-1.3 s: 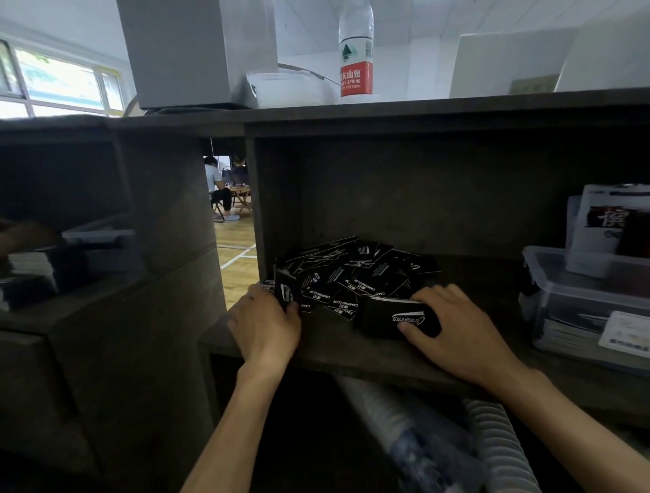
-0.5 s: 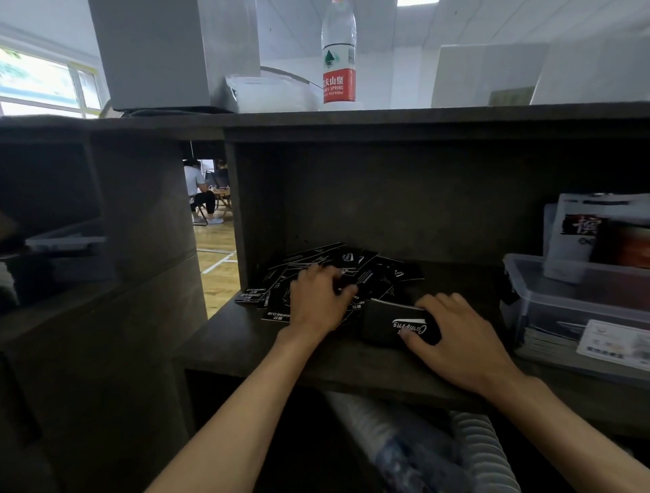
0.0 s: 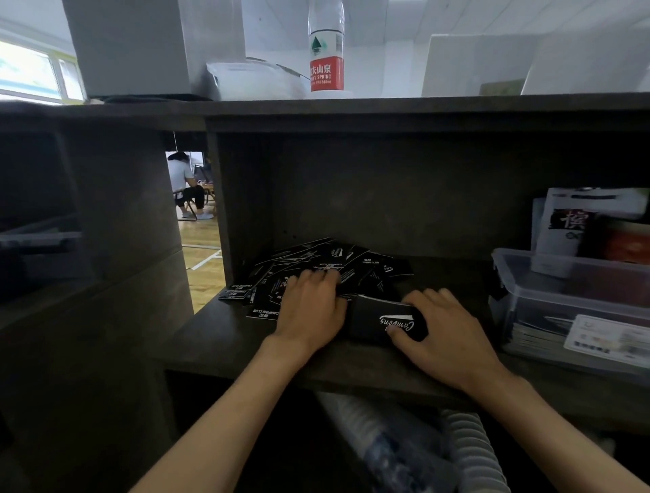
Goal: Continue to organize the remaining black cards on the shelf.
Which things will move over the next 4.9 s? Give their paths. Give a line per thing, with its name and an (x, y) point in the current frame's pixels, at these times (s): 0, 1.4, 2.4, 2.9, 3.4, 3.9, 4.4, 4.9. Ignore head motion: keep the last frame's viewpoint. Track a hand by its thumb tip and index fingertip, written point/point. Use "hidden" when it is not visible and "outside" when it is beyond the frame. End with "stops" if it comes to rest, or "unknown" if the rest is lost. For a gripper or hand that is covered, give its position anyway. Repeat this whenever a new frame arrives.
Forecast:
stack of black cards: (388, 319) (357, 315) (252, 313) (255, 312) (252, 311) (258, 305) (262, 305) (264, 306)
black card: hidden hidden hidden (358, 298) (310, 304) hidden hidden hidden
black card: hidden hidden hidden hidden hidden (342, 298) (375, 280) hidden
left hand: (338, 293)/(339, 276) (338, 270)/(332, 300) (244, 300)/(246, 302) (253, 313)/(246, 304) (244, 300)/(251, 296) (246, 306)/(255, 281) (248, 306)/(255, 289) (258, 309)/(257, 289)
right hand: (389, 328)/(401, 313) (357, 325)/(368, 297) (259, 313)/(257, 293) (365, 290)/(360, 284) (348, 296)/(345, 294) (337, 302)/(332, 280) (402, 260)/(395, 259) (290, 305)/(311, 311)

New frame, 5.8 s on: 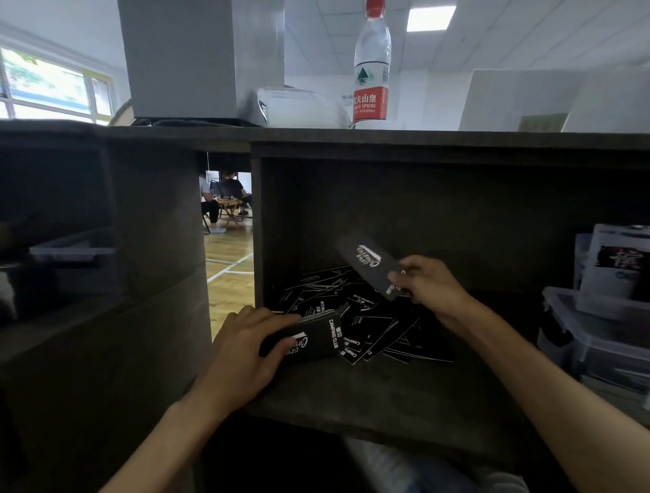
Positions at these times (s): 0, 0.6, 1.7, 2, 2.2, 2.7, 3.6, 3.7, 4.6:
black card: hidden (369, 306) (329, 346) hidden hidden hidden hidden hidden hidden
black card: hidden hidden hidden hidden (429, 298) (462, 275) (322, 342) (318, 341) hidden
right hand: (388, 277)/(388, 273) (366, 290)/(369, 301) (339, 339)/(342, 326) (389, 297)/(385, 297) (437, 295)/(444, 297) (486, 260)/(483, 253) (337, 343)/(341, 313) (334, 344)/(340, 307) (366, 300)/(377, 290)

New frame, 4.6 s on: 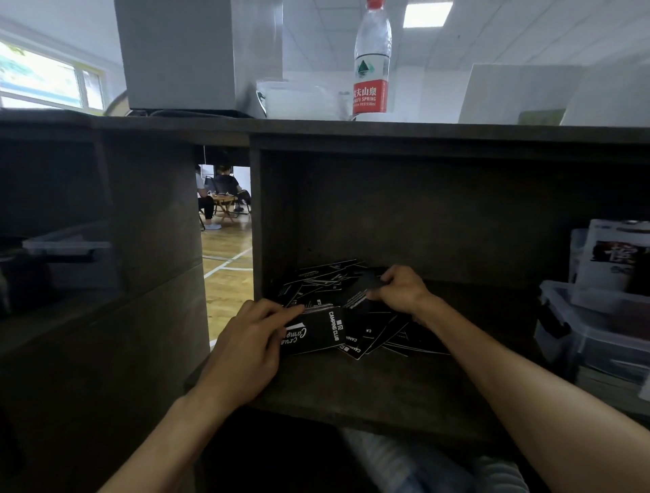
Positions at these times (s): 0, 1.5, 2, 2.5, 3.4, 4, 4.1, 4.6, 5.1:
black card: (361, 291) (320, 338) hidden hidden hidden hidden hidden hidden hidden
black card: hidden hidden (425, 324) (431, 295) (322, 343) hidden hidden hidden hidden
black card: hidden (359, 303) (359, 303) (359, 303) (359, 303) (355, 301) (353, 300) (397, 275) (325, 335)
left hand: (281, 331)/(301, 302) (290, 333)/(303, 305) (282, 335)/(302, 304) (281, 333)/(299, 302) (287, 325)/(300, 302) (283, 330)/(300, 302) (279, 331)/(299, 302) (276, 334)/(298, 302) (300, 325)/(301, 304)
right hand: (365, 294)/(377, 284) (346, 328)/(353, 343) (429, 318)/(434, 325) (446, 300)/(441, 292) (331, 345)/(315, 330) (373, 290)/(365, 282) (354, 300)/(348, 287) (388, 258)/(385, 252) (334, 342)/(342, 325)

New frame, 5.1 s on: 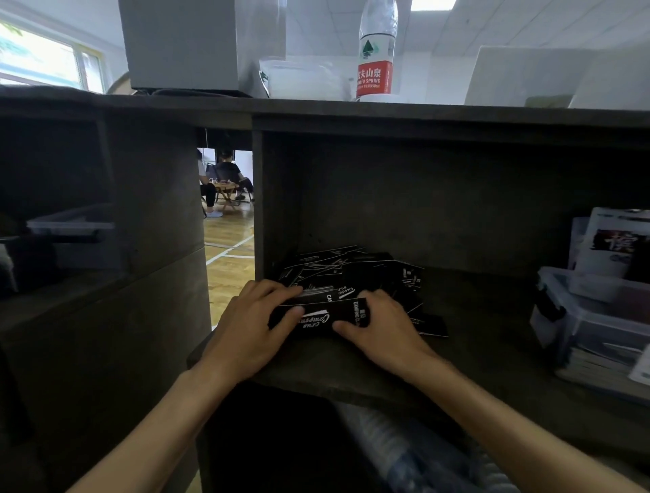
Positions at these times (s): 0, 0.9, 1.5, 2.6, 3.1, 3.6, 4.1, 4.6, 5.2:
black card: hidden (359, 294) (400, 291) hidden hidden hidden hidden hidden hidden
black card: hidden hidden hidden hidden hidden (366, 312) (432, 259) (318, 318) hidden
left hand: (300, 306)/(301, 286) (281, 308)/(300, 283) (280, 309)/(299, 283) (288, 312)/(297, 283) (288, 313)/(296, 285) (288, 312)/(295, 283) (287, 314)/(296, 285) (299, 313)/(298, 287) (289, 311)/(297, 285)
right hand: (333, 324)/(342, 307) (357, 301)/(341, 276) (384, 271)/(382, 261) (363, 297)/(377, 278) (393, 296)/(394, 267) (342, 326)/(372, 299) (455, 245)/(446, 241) (339, 304)/(350, 315) (379, 339)/(375, 314)

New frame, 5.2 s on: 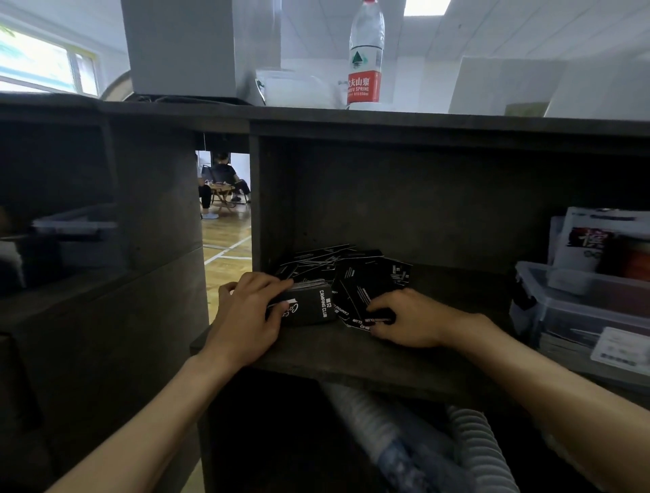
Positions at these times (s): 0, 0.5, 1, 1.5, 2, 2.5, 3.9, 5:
black card: (366, 319) (377, 342) (314, 310) hidden hidden hidden hidden hidden
black card: hidden hidden hidden (379, 341) (316, 306) hidden hidden hidden
black card: hidden hidden hidden hidden hidden (355, 331) (385, 342) (313, 309)
left hand: (284, 302)/(292, 279) (284, 303)/(291, 281) (299, 300)/(294, 288) (283, 300)/(294, 282) (297, 294)/(297, 278) (284, 299)/(297, 278) (282, 298)/(295, 276) (300, 298)/(298, 277)
right hand: (368, 328)/(365, 305) (406, 372)/(393, 360) (329, 297)/(343, 305) (367, 390)/(361, 342) (343, 299)/(344, 311) (341, 339)/(343, 326) (373, 358)/(371, 359) (315, 317)/(327, 284)

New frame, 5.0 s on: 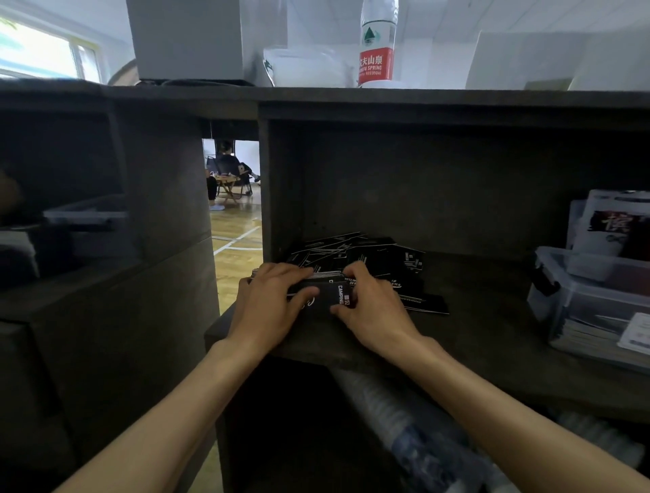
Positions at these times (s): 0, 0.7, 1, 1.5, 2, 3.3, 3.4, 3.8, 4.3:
black card: hidden hidden (365, 281) (394, 290) hidden hidden hidden hidden hidden
black card: hidden hidden hidden hidden hidden (391, 324) (392, 294) (320, 292) hidden
black card: hidden hidden hidden hidden hidden (408, 346) (408, 346) (372, 317) (342, 293)
left hand: (314, 285)/(311, 265) (307, 285)/(309, 260) (308, 286)/(313, 259) (319, 284)/(313, 260) (312, 292)/(313, 266) (303, 286)/(309, 261) (303, 286)/(308, 261) (315, 299)/(309, 260) (308, 293)/(309, 261)
right hand: (329, 304)/(341, 271) (354, 272)/(347, 246) (360, 294)/(363, 280) (428, 274)/(427, 268) (400, 282)/(391, 277) (411, 324)/(393, 312) (402, 295)/(379, 275) (330, 296)/(311, 256) (378, 288)/(381, 273)

